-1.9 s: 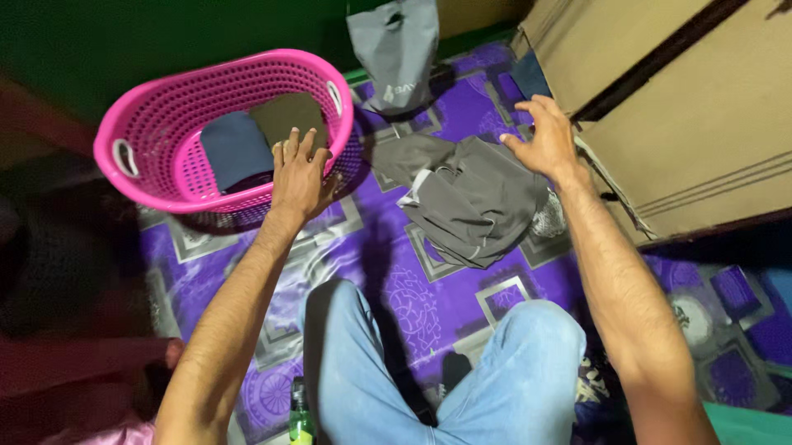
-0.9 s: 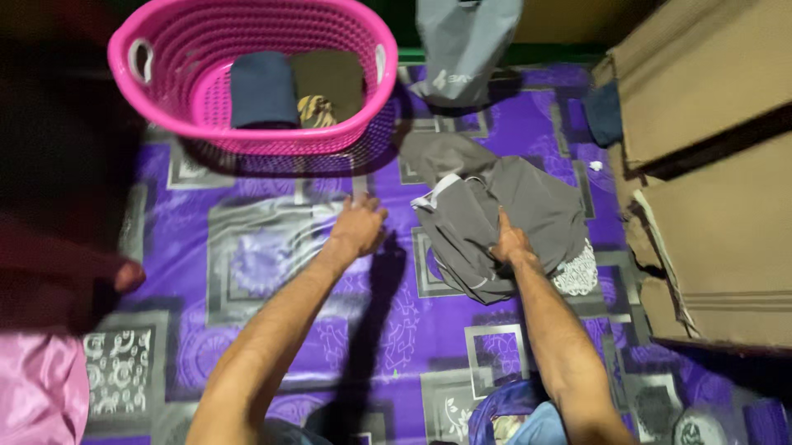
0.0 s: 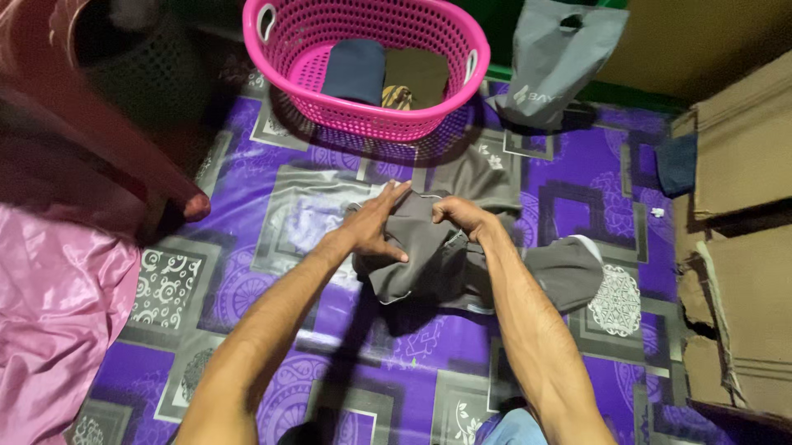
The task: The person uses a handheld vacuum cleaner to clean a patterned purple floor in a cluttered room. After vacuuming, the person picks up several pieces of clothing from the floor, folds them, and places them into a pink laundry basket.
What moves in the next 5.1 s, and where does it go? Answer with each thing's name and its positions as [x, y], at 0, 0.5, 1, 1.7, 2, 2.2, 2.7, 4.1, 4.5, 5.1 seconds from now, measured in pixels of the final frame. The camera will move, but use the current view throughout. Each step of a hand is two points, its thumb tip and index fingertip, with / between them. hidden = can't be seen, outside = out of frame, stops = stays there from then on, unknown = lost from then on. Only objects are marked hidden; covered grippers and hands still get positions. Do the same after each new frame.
grey garment with white trim: [439, 253] [399, 269] [380, 310] [380, 299] [394, 319] [397, 329] [384, 332] [400, 292] [376, 299] [365, 335]
left hand: [403, 257]/[408, 190] [390, 206]/[391, 196] [394, 207]/[400, 203] [363, 187]/[361, 190] [388, 233]/[382, 174] [419, 270]/[424, 199] [418, 207]/[413, 197] [381, 194]/[388, 193] [392, 173]/[404, 180] [390, 196]/[375, 202]
right hand: [434, 217]/[434, 218] [450, 182]/[448, 191] [436, 193]/[430, 200] [437, 248]/[432, 236] [439, 221]/[432, 213] [447, 208]/[436, 212] [433, 228]/[464, 205] [510, 185]/[493, 168] [437, 214]/[455, 192] [449, 206]/[460, 215]

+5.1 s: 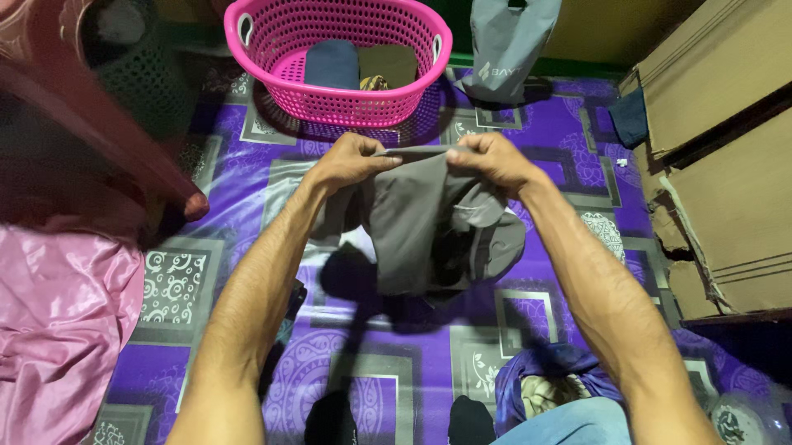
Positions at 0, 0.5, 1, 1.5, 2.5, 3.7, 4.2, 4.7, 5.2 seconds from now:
grey garment with white trim: [427, 222] [440, 199] [440, 208] [431, 231] [413, 187] [427, 266] [409, 240] [429, 217] [425, 211]
left hand: [397, 161]/[384, 170] [401, 128]/[386, 144] [420, 172]/[398, 129] [428, 162]/[434, 160] [334, 99]/[346, 108] [351, 256]/[345, 244] [337, 215]/[333, 217] [410, 166]/[405, 150] [390, 115]/[407, 122]
right hand: [449, 156]/[459, 164] [496, 114]/[495, 121] [481, 128]/[480, 125] [442, 177]/[439, 138] [492, 132]/[475, 143] [383, 256]/[383, 244] [419, 170]/[416, 168] [427, 119]/[423, 119] [429, 156]/[421, 147]

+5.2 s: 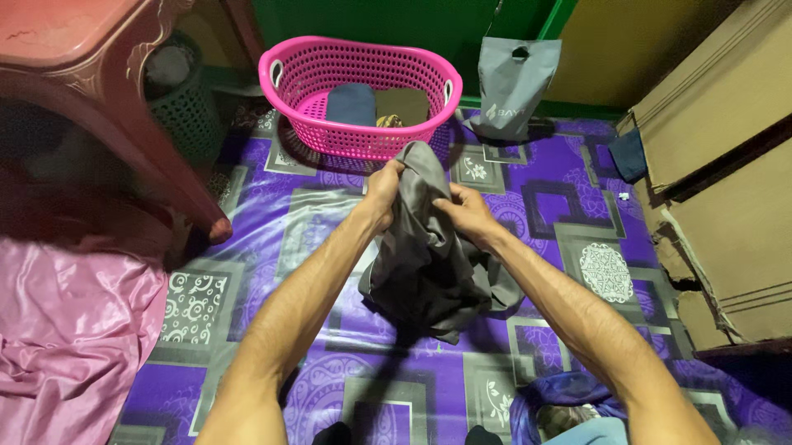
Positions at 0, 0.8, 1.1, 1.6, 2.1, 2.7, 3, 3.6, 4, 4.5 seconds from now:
grey garment with white trim: [431, 253] [431, 256] [430, 257] [414, 256] [407, 262] [408, 262] [411, 259] [404, 250] [406, 251] [418, 251]
left hand: [400, 165]/[416, 172] [420, 208]/[416, 194] [413, 204]/[410, 199] [374, 154]/[374, 161] [386, 155]/[386, 160] [377, 167]/[374, 161] [367, 202]/[386, 182] [372, 140]/[375, 141] [367, 137]/[377, 141] [363, 166]/[347, 164]
right hand: [435, 202]/[428, 194] [444, 173]/[433, 179] [440, 174]/[428, 181] [431, 182]/[437, 191] [404, 199]/[404, 199] [430, 172]/[419, 173] [427, 166]/[422, 170] [423, 183]/[427, 186] [405, 191]/[410, 188] [440, 168]/[443, 165]

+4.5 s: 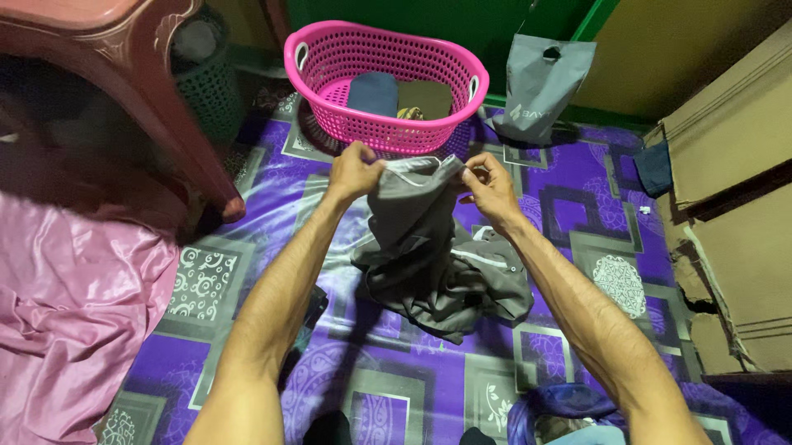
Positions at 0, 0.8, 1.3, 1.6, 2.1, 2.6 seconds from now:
grey garment with white trim: [431, 253] [414, 249] [408, 237] [415, 259] [422, 284] [410, 313]
left hand: [384, 163]/[368, 159] [418, 142]/[425, 141] [392, 100]/[401, 99] [368, 151]/[370, 158] [364, 248]/[354, 239] [397, 284]/[393, 276]
right hand: [463, 172]/[466, 170] [429, 236]/[430, 200] [427, 259]/[420, 253] [436, 216]/[433, 223] [439, 247]/[437, 250] [471, 320]/[468, 311]

